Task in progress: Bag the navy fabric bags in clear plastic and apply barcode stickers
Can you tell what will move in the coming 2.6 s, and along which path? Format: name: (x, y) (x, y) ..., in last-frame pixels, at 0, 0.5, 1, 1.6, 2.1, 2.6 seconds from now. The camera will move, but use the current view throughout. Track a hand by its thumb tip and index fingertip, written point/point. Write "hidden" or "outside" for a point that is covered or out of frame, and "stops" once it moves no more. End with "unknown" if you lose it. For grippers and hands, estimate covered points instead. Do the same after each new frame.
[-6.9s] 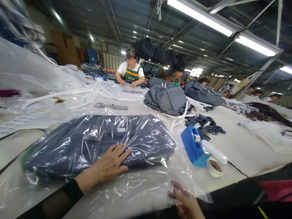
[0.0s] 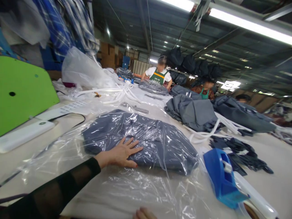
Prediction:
navy fabric bag in clear plastic: (139, 143) (140, 138) (130, 139) (131, 139) (129, 139) (127, 139)

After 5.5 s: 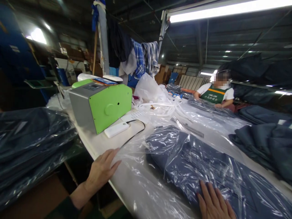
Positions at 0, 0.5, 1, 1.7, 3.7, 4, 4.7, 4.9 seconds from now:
navy fabric bag in clear plastic: (210, 176) (199, 178) (191, 165) (214, 186) (196, 173) (195, 171) (207, 179) (210, 181)

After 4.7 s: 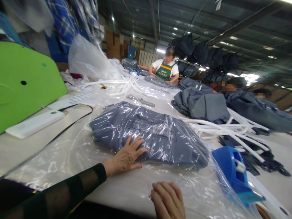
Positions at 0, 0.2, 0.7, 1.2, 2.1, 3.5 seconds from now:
navy fabric bag in clear plastic: (147, 136) (149, 136) (150, 136) (153, 136) stops
left hand: (139, 164)/(145, 151) (137, 159)/(143, 155) (137, 155)/(141, 157) (138, 152)/(139, 146) (142, 135)/(142, 139) (140, 134)/(140, 137)
right hand: (158, 198)/(151, 194) (158, 191)/(152, 189) (164, 155)/(160, 157) (157, 135)/(157, 140) (157, 137)/(155, 142) (157, 137)/(155, 142)

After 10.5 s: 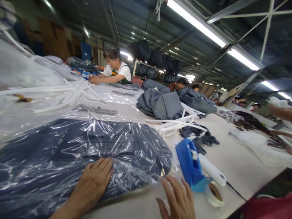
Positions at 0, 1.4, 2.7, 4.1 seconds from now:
navy fabric bag in clear plastic: (87, 161) (94, 157) (91, 158) (95, 155)
right hand: (161, 197)/(161, 183) (191, 166)/(192, 168) unknown

